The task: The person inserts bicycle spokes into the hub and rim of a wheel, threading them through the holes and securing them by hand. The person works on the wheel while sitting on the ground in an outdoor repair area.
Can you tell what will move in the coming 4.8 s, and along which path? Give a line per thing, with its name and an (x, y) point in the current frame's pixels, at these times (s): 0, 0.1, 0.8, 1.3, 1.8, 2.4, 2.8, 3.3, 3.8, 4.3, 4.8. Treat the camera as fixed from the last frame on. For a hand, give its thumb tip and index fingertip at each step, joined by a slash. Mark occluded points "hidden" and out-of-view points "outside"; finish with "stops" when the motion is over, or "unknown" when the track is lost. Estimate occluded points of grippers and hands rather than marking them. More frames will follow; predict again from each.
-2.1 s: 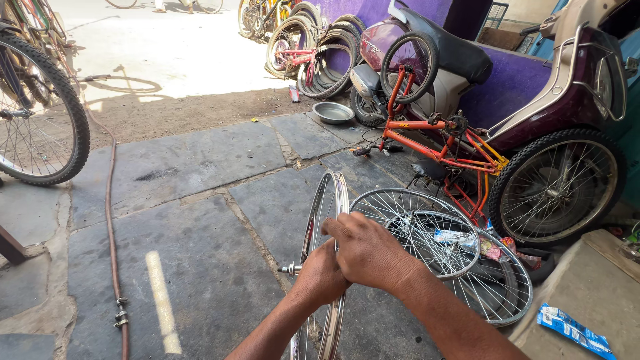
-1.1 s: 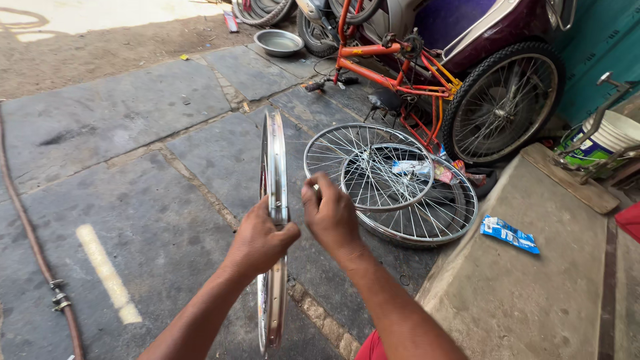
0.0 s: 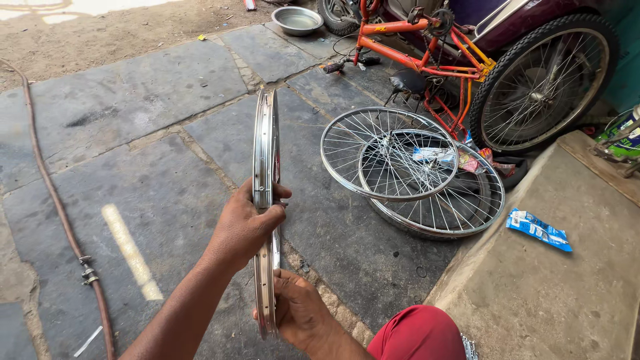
partly spoked chrome bicycle wheel: (266, 210) (264, 214) (263, 219) (256, 226) (268, 213) (265, 182) (291, 227) (277, 229) (300, 245) (261, 249) (270, 250)
left hand: (279, 212)/(282, 195) (279, 217)/(281, 200) (277, 222)/(278, 205) (271, 227)/(268, 211) (301, 281)/(277, 214) (280, 195)/(276, 186) (302, 183)/(298, 177) (287, 193)/(281, 187) (327, 205)/(315, 192) (308, 205)/(286, 184) (316, 215)/(290, 194)
right hand: (270, 276)/(263, 281) (271, 279)/(264, 285) (274, 285)/(268, 287) (270, 299)/(264, 301) (280, 251)/(272, 265) (482, 312)/(485, 309) outside outside (377, 225)/(375, 213) (271, 186)/(276, 181) (268, 190)/(285, 182)

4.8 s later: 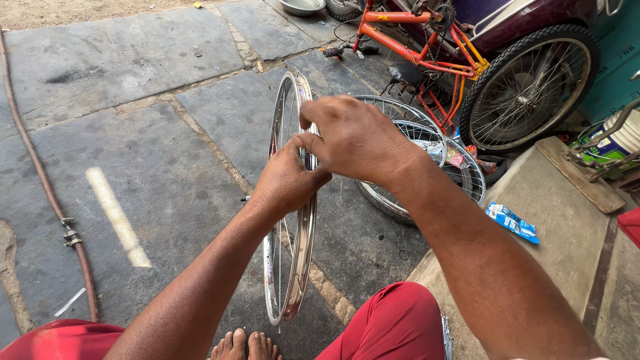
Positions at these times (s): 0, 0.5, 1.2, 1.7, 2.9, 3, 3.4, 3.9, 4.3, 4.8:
partly spoked chrome bicycle wheel: (290, 198) (289, 200) (295, 201) (295, 200) (274, 187) (271, 188) (273, 191) (279, 194) (263, 206) (254, 196)
left hand: (332, 171)/(306, 153) (336, 174)/(307, 159) (338, 178)/(310, 156) (339, 174)/(315, 156) (280, 173)/(277, 175) (278, 179)/(273, 179) (283, 178)/(283, 189) (271, 199)/(267, 208) (251, 219)/(252, 218) (240, 210)/(238, 209)
right hand: (298, 139)/(313, 134) (316, 147)/(301, 135) (318, 139)/(310, 127) (313, 148)/(299, 124) (277, 196)/(283, 186) (277, 197)/(283, 185) (285, 196)/(288, 187) (288, 150)/(287, 178) (323, 164)/(303, 191) (277, 200)/(267, 217)

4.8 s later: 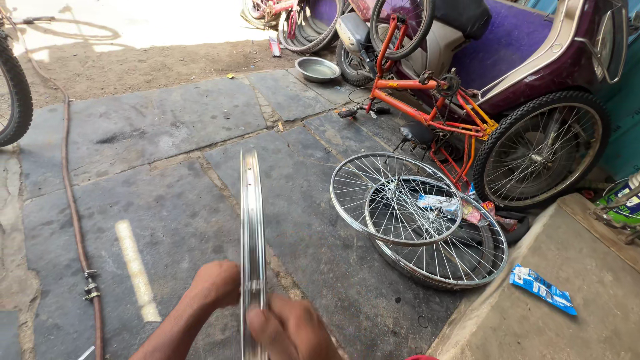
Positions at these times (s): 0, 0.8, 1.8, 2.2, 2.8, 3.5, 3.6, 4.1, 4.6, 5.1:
partly spoked chrome bicycle wheel: (252, 280) (266, 292) (270, 310) (270, 278) (264, 291) (257, 304) (258, 306) (257, 319) (270, 319) (258, 307)
left hand: (238, 291)/(237, 289) (241, 305)/(243, 303) (267, 347)/(262, 345) (275, 279)/(271, 278) (262, 300)/(259, 301) (283, 302)/(282, 292) (281, 300)/(279, 296) (248, 299)/(228, 288) (262, 287)/(270, 269) (247, 267)/(257, 262)
right hand: (270, 300)/(261, 311) (280, 240)/(275, 268) (278, 229)/(281, 258) (277, 333)/(289, 324) (296, 302)/(303, 286) (267, 331)/(273, 297) (270, 329)/(275, 300) (267, 339)/(272, 311) (276, 346)/(280, 312) outside

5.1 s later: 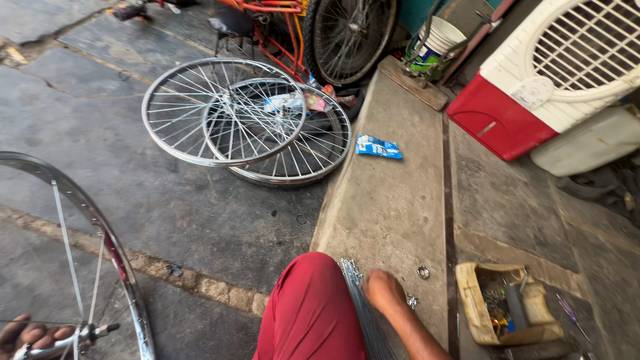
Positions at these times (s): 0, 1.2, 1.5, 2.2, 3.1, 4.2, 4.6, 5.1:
partly spoked chrome bicycle wheel: (65, 335) (82, 339) (71, 348) (120, 330) (183, 322) (162, 334) (149, 322) (80, 286)
thin steel spoke: hidden (406, 250) hidden hidden (278, 280) (236, 288) (257, 270) hidden
left hand: outside/(23, 281) (13, 309)/(42, 287) outside/(35, 306) (9, 288)/(65, 280) (221, 246)/(229, 259) (203, 255)/(211, 246) (119, 273)/(152, 261) outside/(50, 244)
right hand: (359, 279)/(367, 278) (390, 249)/(394, 247) (307, 205)/(302, 196) (239, 210)/(235, 172) (255, 292)/(254, 284) (252, 279)/(256, 265) (303, 212)/(298, 212) (111, 331)/(118, 301)

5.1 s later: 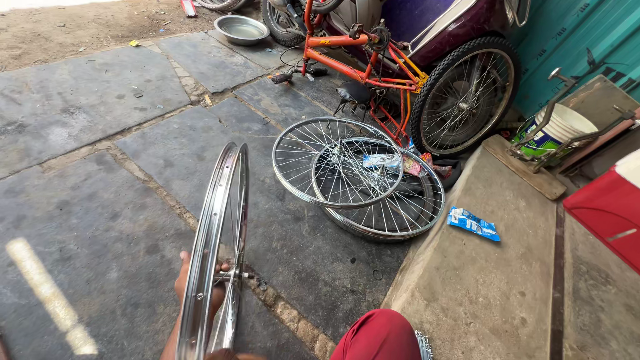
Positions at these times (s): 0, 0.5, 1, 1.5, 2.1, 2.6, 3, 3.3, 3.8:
partly spoked chrome bicycle wheel: (216, 275) (249, 277) (223, 297) (211, 319) (219, 329) (217, 341) (214, 343) (215, 347) (208, 353)
left hand: (174, 239)/(204, 237) (185, 249)/(215, 245) (174, 270)/(208, 265) (162, 296)/(200, 286) (154, 306)/(190, 297) (153, 321)/(188, 308) (156, 320)/(188, 308) (156, 322)/(188, 310) (162, 309)/(196, 306)
right hand: (230, 318)/(239, 296) (252, 288)/(247, 304) (227, 339)/(230, 326) (196, 355)/(193, 341) (193, 318)/(198, 307) (201, 284)/(206, 292) (207, 298)/(193, 312) (206, 302)/(194, 309) (200, 315)/(201, 297)

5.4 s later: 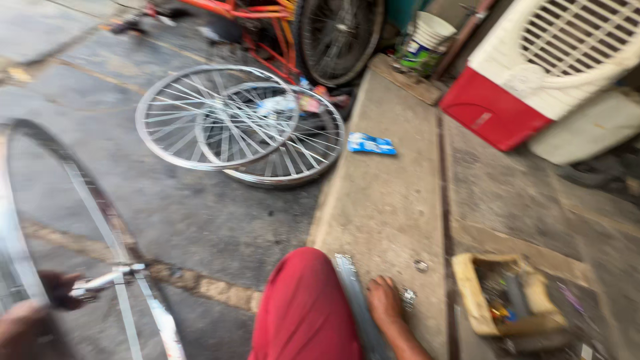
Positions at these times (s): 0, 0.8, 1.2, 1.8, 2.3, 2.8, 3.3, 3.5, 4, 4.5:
partly spoked chrome bicycle wheel: (85, 284) (21, 331) outside outside (1, 332) outside outside outside outside outside
small metal spoke nipple: hidden (2, 263) outside hidden hidden hidden hidden hidden hidden hidden
left hand: (23, 306)/(40, 285) (67, 289)/(61, 251) (36, 302)/(30, 259) (55, 311)/(55, 268) (47, 306)/(75, 272) (36, 303)/(73, 280) (18, 300)/(62, 266) (10, 303)/(62, 259) (29, 292)/(81, 265) (17, 300)/(57, 252)
right hand: (365, 285)/(367, 283) outside/(13, 244) outside/(1, 255) outside outside outside outside outside outside outside

